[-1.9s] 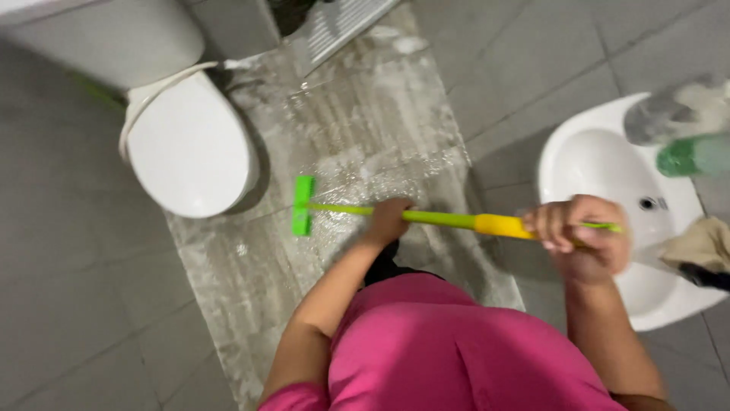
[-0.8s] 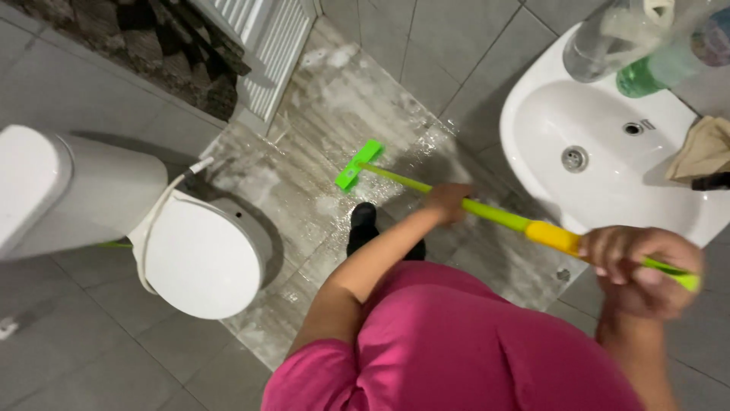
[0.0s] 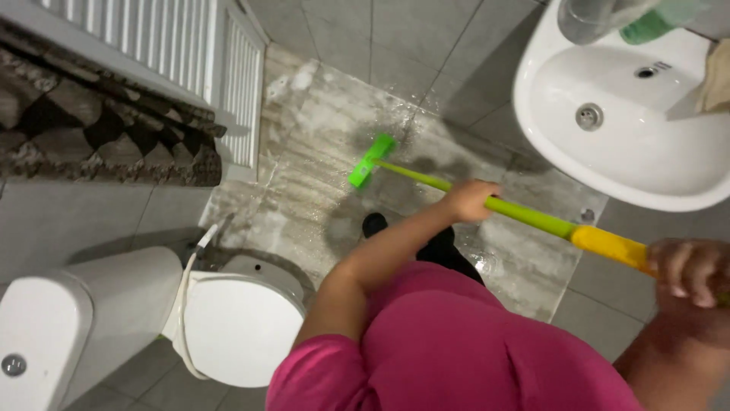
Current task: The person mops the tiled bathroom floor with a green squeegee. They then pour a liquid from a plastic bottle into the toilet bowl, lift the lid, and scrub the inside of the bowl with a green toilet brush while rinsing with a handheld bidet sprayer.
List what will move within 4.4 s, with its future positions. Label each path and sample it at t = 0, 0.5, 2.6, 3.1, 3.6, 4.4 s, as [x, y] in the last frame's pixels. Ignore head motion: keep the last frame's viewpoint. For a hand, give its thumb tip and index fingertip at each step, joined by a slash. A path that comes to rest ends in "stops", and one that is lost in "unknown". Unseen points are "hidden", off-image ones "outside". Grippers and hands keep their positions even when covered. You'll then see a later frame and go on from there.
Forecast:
green long-handled squeegee: [502, 208] [419, 180] [446, 48] stops
clear plastic bottle of green liquid: [662, 18] [662, 18] [662, 18] [573, 82] [298, 354] [322, 407]
left hand: [490, 208]/[496, 199] [409, 183]/[409, 180] [362, 238]/[352, 238] [374, 248]/[360, 239] [327, 359]/[278, 355] [311, 401]/outside
right hand: outside/[703, 297] [561, 233]/[542, 245] unknown

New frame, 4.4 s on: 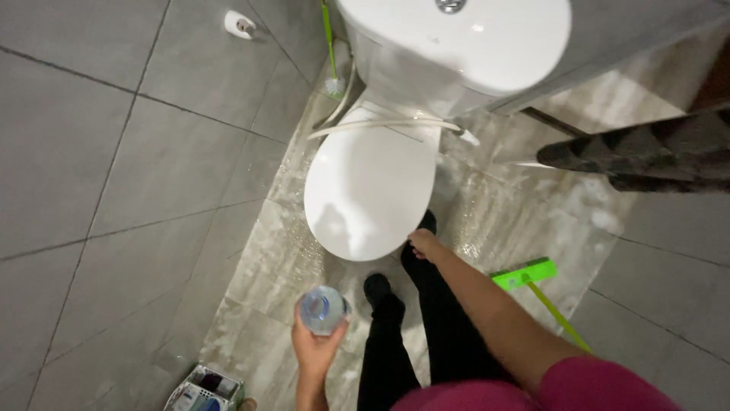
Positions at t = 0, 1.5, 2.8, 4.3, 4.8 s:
clear plastic bottle of green liquid: [323, 311] [348, 283] [380, 247] [311, 179] [195, 256]
white toilet lid: [371, 192] [409, 124] [404, 8] stops
white toilet seat: hidden [403, 138] [410, 114] stops
white bidet sprayer with hose: [467, 136] [467, 136] hidden [333, 4] [322, 36]
left hand: [346, 317]/[317, 295] [378, 289]/[339, 267] [411, 245]/[376, 227] [325, 216]/[304, 159] [212, 267]/[184, 237]
right hand: [407, 234]/[408, 238] [479, 154]/[481, 177] [467, 141]/[470, 140] [313, 20]/[326, 3] [301, 32]/[306, 34]

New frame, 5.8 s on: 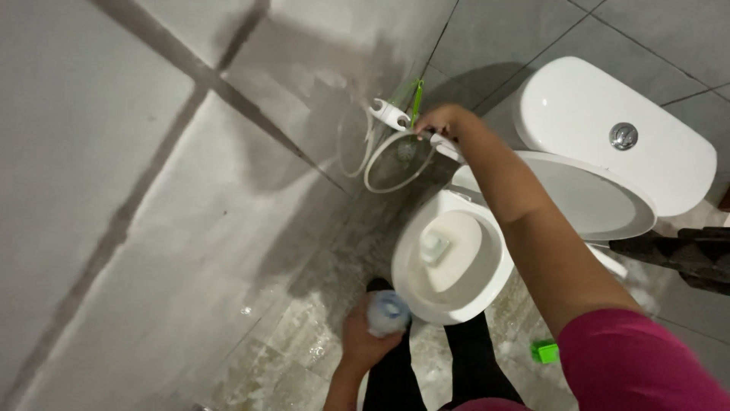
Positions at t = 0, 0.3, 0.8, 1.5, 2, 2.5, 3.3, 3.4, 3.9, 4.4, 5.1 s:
clear plastic bottle of green liquid: [388, 313] [485, 296] [513, 289] [524, 268] [534, 261] [540, 269] [532, 254] [533, 238] [455, 291] [448, 313] [481, 318]
blue bottle cap: hidden hidden hidden hidden [444, 124] [444, 116] [636, 247] [671, 271] [611, 243] [621, 294] [615, 380]
white toilet seat: [593, 257] [498, 238] [527, 253] [525, 231] [531, 230] [539, 236] [567, 258] [568, 241] [537, 225] [547, 227] [547, 227]
white bidet sprayer with hose: [446, 146] [443, 140] [457, 131] [446, 117] [437, 99] [435, 106] [415, 143] stops
left hand: [402, 345]/[383, 303] [487, 319]/[476, 269] [518, 317]/[504, 267] [528, 297]/[512, 247] [537, 293]/[521, 242] [543, 300]/[524, 249] [532, 287]/[520, 234] [529, 269]/[518, 218] [465, 310]/[453, 268] [464, 337]/[447, 305] [479, 345]/[466, 304]
right hand: [414, 133]/[416, 138] [411, 120]/[416, 120] [421, 112]/[422, 121] [425, 105]/[425, 111] [437, 105]/[430, 107] [427, 118]/[429, 109] [661, 229]/[648, 227] [646, 255]/[639, 255] [599, 233]/[598, 223] [625, 274]/[614, 265] [621, 361]/[615, 353]

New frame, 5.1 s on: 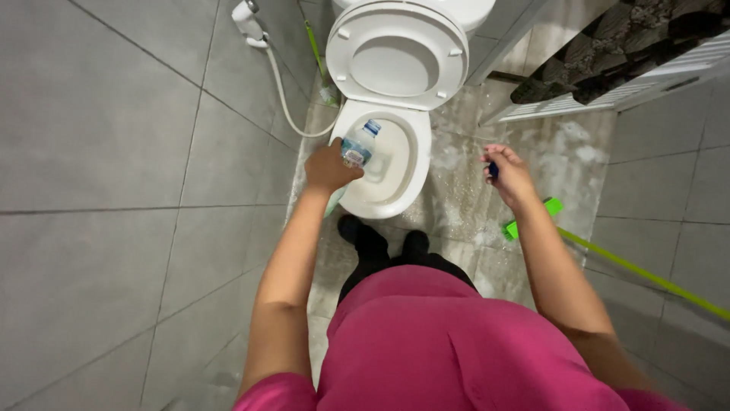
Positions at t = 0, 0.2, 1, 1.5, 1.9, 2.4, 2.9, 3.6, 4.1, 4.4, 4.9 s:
clear plastic bottle of green liquid: [355, 152] [356, 148] [340, 138] [348, 124] [346, 120] [357, 111] [325, 100] [359, 137] [365, 172] [360, 205] [314, 221]
blue bottle cap: [493, 170] [489, 180] [484, 193] [473, 187] [469, 186] [466, 185] [463, 186] [476, 193] [484, 205] [485, 211] [471, 233]
left hand: [360, 173]/[340, 146] [363, 172]/[342, 149] [345, 160]/[327, 130] [352, 148]/[334, 118] [346, 140]/[332, 112] [359, 135]/[344, 103] [329, 124]/[308, 94] [365, 161]/[344, 136] [374, 197]/[347, 174] [367, 227]/[345, 205] [326, 241]/[299, 223]
right hand: [490, 150]/[486, 148] [487, 162]/[482, 160] [479, 175]/[474, 173] [468, 170]/[463, 169] [463, 170]/[458, 168] [461, 168]/[456, 165] [458, 169]/[454, 168] [469, 174]/[465, 174] [477, 189]/[471, 187] [478, 196]/[472, 193] [464, 216]/[458, 214]

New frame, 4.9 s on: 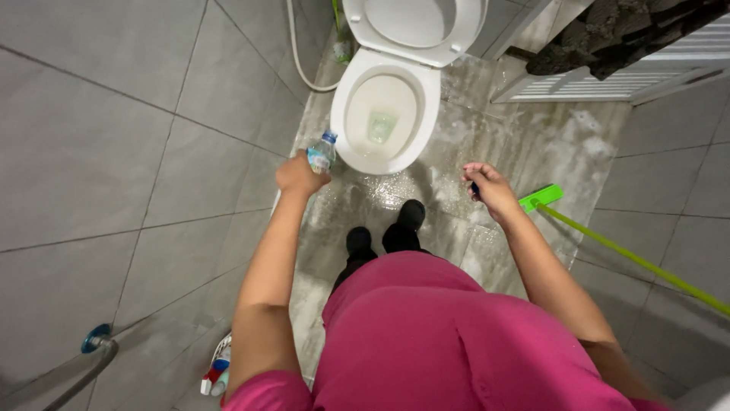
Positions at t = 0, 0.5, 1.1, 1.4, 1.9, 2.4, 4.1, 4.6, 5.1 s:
clear plastic bottle of green liquid: [319, 159] [309, 124] [347, 146] [401, 182] [463, 241] [614, 333] outside hidden hidden
blue bottle cap: [474, 188] [459, 203] [451, 207] [474, 223] [541, 268] [729, 410] hidden hidden hidden
left hand: [329, 180]/[304, 159] [321, 146]/[298, 127] [356, 165]/[342, 137] [400, 206]/[414, 170] [454, 261]/[482, 247] [607, 351]/[641, 349] [485, 233]/[481, 215] [361, 185]/[357, 171] [303, 166]/[298, 153]
right hand: [470, 170]/[465, 168] [456, 185]/[452, 181] [456, 193]/[456, 184] [474, 193]/[477, 189] [533, 277]/[547, 252] outside unknown

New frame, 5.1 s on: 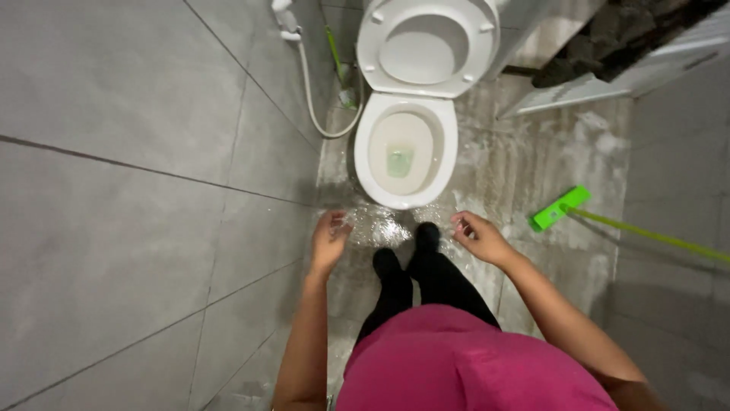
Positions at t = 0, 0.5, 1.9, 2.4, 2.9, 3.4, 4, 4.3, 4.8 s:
white bidet sprayer with hose: [285, 16] [285, 16] [285, 16] [285, 16] [262, 23] [253, 25] outside [300, 29] [351, 109]
green toilet brush: [336, 62] [336, 62] [329, 59] [325, 96] [322, 101] [351, 137] [401, 152] [401, 155] [411, 150]
left hand: [350, 224]/[342, 212] [318, 188]/[312, 182] [306, 171]/[304, 172] [303, 98]/[281, 85] [280, 41]/[258, 49] [271, 43]/[253, 40] [273, 15]/[259, 6] [311, 49]/[305, 41] [352, 139]/[351, 124]
right hand: [453, 234]/[453, 220] [382, 173]/[382, 170] [336, 53]/[329, 62] [320, 86]/[317, 97] [319, 128]/[328, 118] [354, 166]/[362, 155] [399, 179]/[407, 166] [399, 182]/[412, 168] [410, 167]/[404, 166]

